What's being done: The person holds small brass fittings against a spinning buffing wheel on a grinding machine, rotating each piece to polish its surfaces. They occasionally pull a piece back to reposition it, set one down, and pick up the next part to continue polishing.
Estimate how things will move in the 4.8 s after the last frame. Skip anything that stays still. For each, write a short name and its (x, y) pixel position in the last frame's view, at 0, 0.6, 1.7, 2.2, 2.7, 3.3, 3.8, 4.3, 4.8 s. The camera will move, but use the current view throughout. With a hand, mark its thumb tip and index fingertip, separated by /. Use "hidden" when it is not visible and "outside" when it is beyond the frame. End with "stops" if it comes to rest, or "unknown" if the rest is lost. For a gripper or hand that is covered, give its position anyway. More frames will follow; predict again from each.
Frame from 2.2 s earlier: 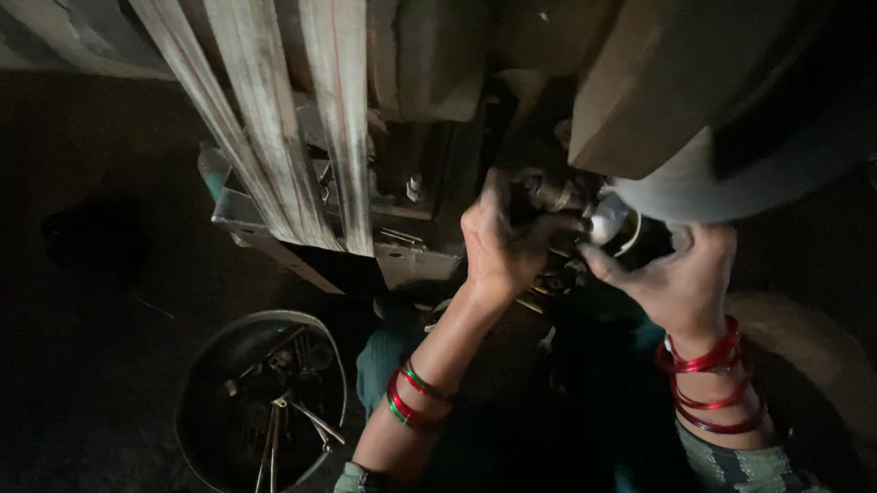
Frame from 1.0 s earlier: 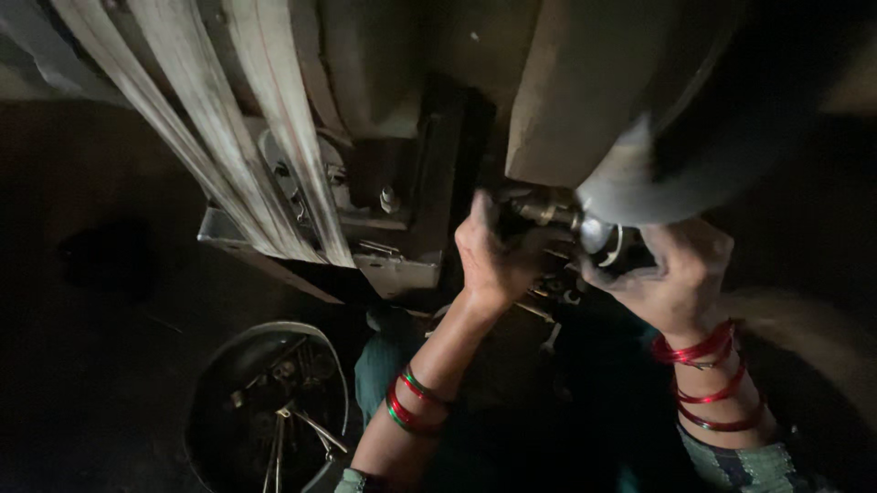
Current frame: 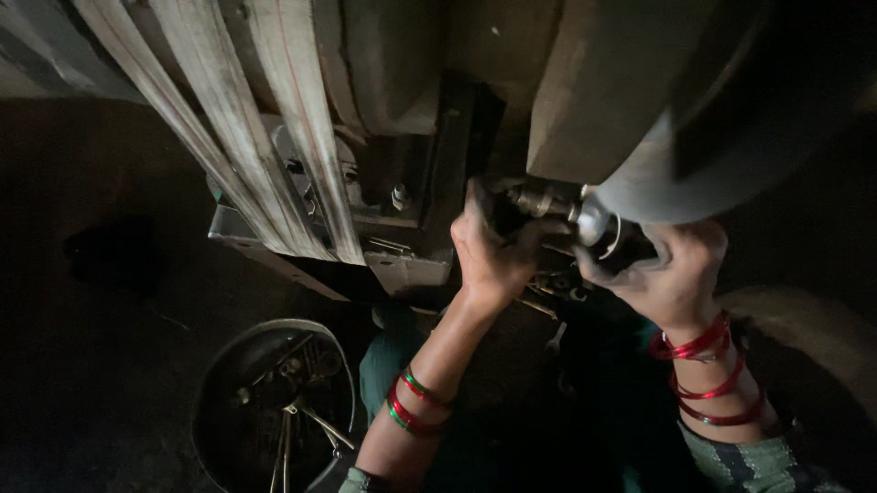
brass fitting with round body and stem: (588, 220) (627, 241) (637, 245) (639, 239) (634, 240) (624, 232) (625, 253) (634, 243) (631, 227)
left hand: (540, 219)/(515, 186) (575, 242)/(543, 219) (573, 238)/(559, 208) (581, 230)/(562, 188) (583, 230)/(560, 191) (576, 225)/(546, 187) (567, 254)/(535, 242) (580, 245)/(547, 233) (584, 233)/(553, 205)
right hand: (574, 253)/(609, 206) (631, 279)/(666, 226) (631, 287)/(719, 223) (610, 278)/(681, 219) (610, 280)/(711, 223) (607, 271)/(691, 213) (606, 286)/(672, 213) (624, 286)/(655, 208) (620, 270)/(700, 202)

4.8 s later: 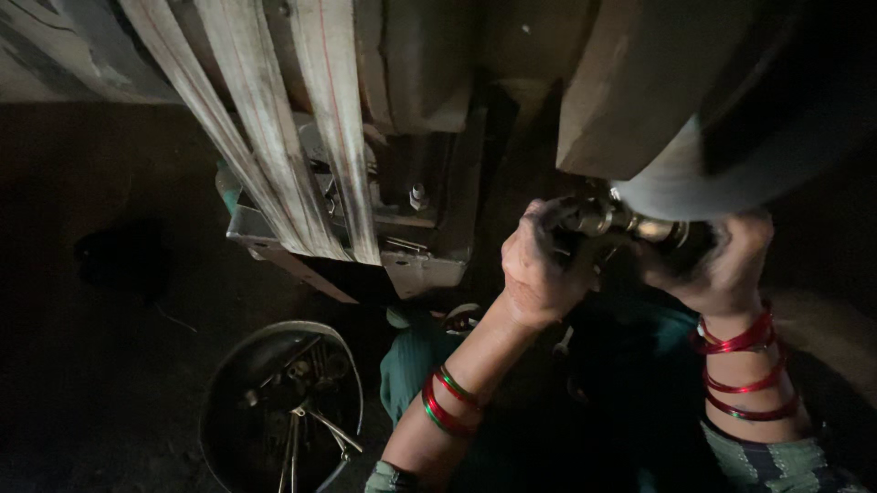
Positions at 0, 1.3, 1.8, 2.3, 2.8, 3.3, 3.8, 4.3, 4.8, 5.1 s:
brass fitting with round body and stem: (647, 226) (646, 247) (630, 230) (603, 218) (621, 229) (641, 231) (644, 234) (630, 229) (568, 413) (612, 399)
left hand: (598, 233)/(568, 205) (585, 244)/(552, 223) (575, 232)/(542, 204) (565, 218)/(524, 197) (578, 227)/(534, 200) (596, 224)/(556, 196) (587, 229)/(553, 201) (576, 226)/(540, 201) (586, 381)/(587, 289) (603, 397)/(612, 314)
right hand: (635, 270)/(717, 201) (616, 277)/(677, 217) (601, 260)/(648, 202) (589, 246)/(621, 201) (603, 266)/(638, 211) (624, 267)/(670, 222) (623, 268)/(672, 213) (612, 263)/(656, 219) (554, 412)/(552, 373) (578, 419)/(581, 374)

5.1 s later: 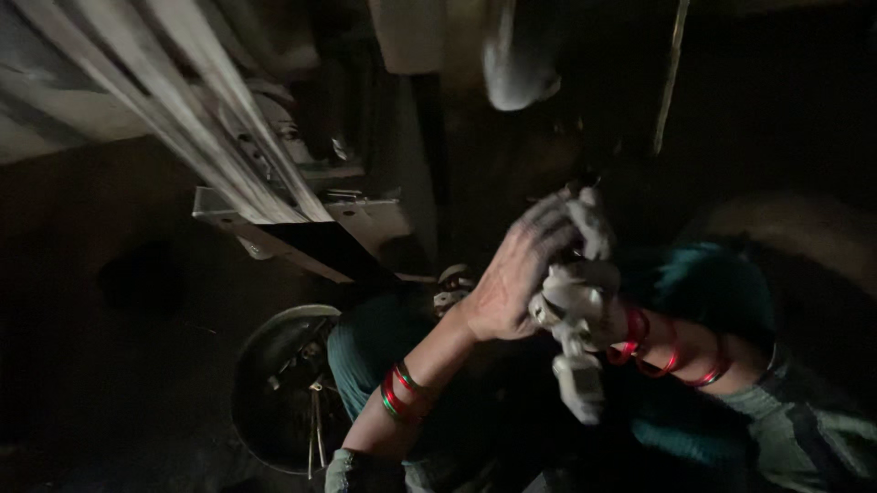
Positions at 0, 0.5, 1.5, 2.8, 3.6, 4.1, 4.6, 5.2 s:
brass fitting with round body and stem: (573, 308) (560, 223) (544, 208) (549, 221) (584, 151) (593, 126) (586, 126) (575, 125)
left hand: (568, 310)/(561, 230) (553, 261)/(536, 217) (497, 221)/(496, 192) (498, 234)/(504, 216) (534, 174)/(507, 154) (547, 145)/(513, 122) (555, 143)/(513, 95) (540, 148)/(507, 97)
right hand: (545, 333)/(538, 290) (583, 247)/(604, 158) (576, 222)/(570, 180) (557, 246)/(558, 193) (605, 163)/(620, 128) (594, 146)/(633, 96) (593, 171)/(659, 91) (584, 147)/(619, 131)

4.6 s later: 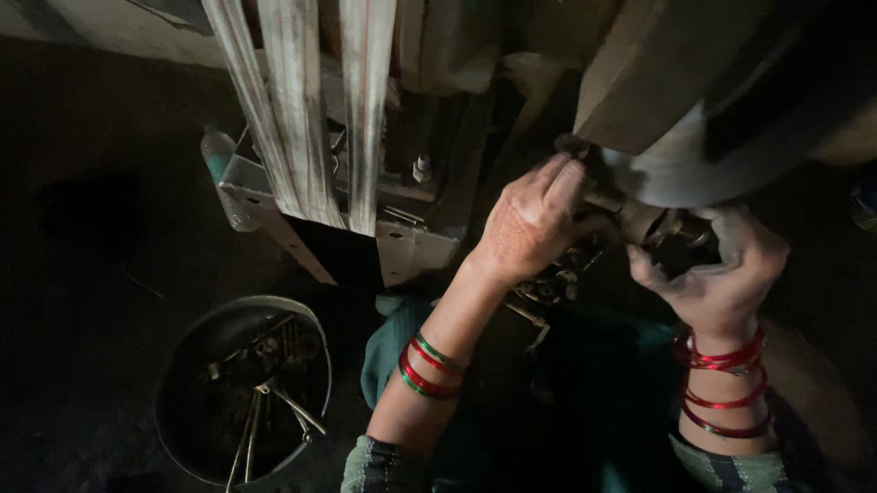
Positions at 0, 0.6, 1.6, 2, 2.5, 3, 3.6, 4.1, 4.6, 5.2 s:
brass fitting with round body and stem: (641, 219) (633, 216) (637, 213) (635, 222) (636, 235) (656, 229) (634, 218) (639, 217) (648, 226) (637, 219)
left hand: (604, 225)/(583, 167) (591, 225)/(578, 169) (590, 217)/(584, 157) (576, 228)/(570, 175) (567, 249)/(566, 211) (584, 211)/(590, 186) (567, 196)/(578, 164) (599, 205)/(587, 162) (584, 206)/(588, 172) (593, 205)/(578, 159)
right hand: (631, 262)/(721, 212) (637, 240)/(670, 234) (622, 234)/(657, 210) (634, 245)/(670, 218) (659, 241)/(679, 230) (673, 226)/(699, 223) (640, 224)/(676, 202) (646, 225)/(679, 209) (655, 239)/(744, 223) (645, 230)/(682, 231)

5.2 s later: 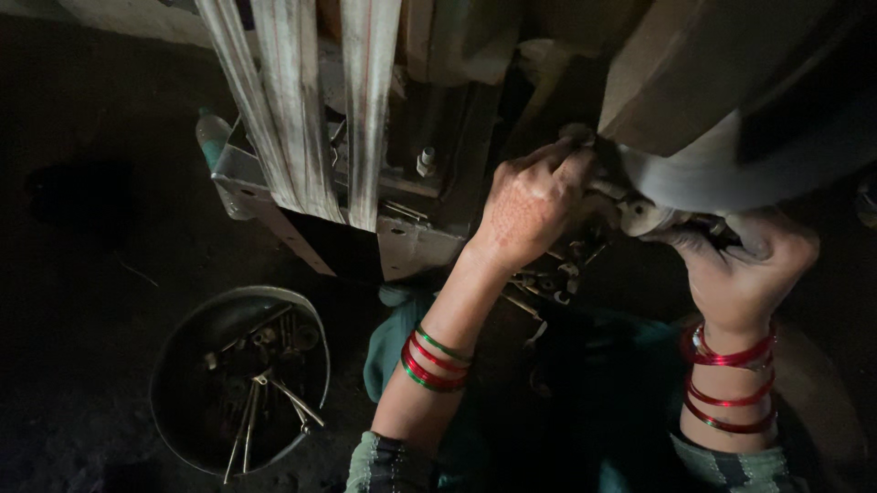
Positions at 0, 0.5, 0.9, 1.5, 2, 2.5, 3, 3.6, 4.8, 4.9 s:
brass fitting with round body and stem: (647, 215) (638, 213) (626, 211) (636, 215) (631, 209) (645, 221) (671, 210) (692, 223) (700, 217) (698, 216)
left hand: (601, 199)/(586, 150) (603, 205)/(593, 155) (587, 206)/(573, 155) (598, 216)/(584, 172) (612, 216)/(605, 174) (617, 234)/(607, 191) (615, 217)/(601, 186) (610, 236)/(612, 207) (639, 221)/(623, 182) (636, 220)/(621, 174)
right hand: (654, 227)/(693, 228) (658, 225)/(690, 224) (645, 224)/(703, 202) (646, 228)/(677, 211) (649, 227)/(688, 199) (622, 251)/(673, 230) (660, 232)/(692, 183) (678, 249)/(713, 209) (681, 258)/(788, 206) (680, 254)/(794, 203)

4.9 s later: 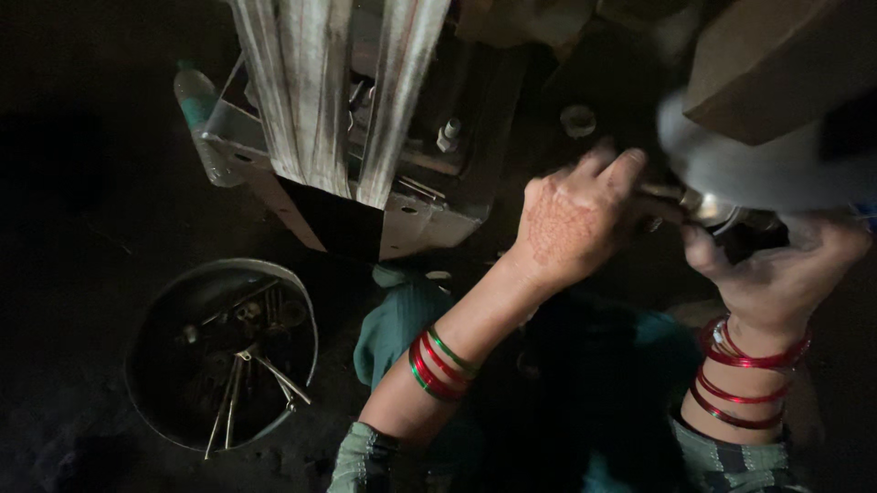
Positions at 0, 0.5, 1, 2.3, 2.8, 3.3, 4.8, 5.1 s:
brass fitting with round body and stem: (710, 210) (677, 193) (668, 214) (673, 217) (656, 211) (665, 214) (661, 210) (638, 214)
left hand: (648, 210)/(638, 161) (628, 193)/(617, 137) (598, 218)/(595, 165) (624, 223)/(619, 162) (616, 213)/(614, 184) (617, 217)/(608, 176) (638, 200)/(625, 167) (623, 212)/(604, 179)
right hand: (684, 246)/(806, 201) (672, 220)/(788, 160) (661, 248)/(758, 217) (662, 261)/(711, 210) (650, 229)/(692, 215) (647, 241)/(698, 208) (674, 232)/(705, 213) (642, 232)/(669, 214)

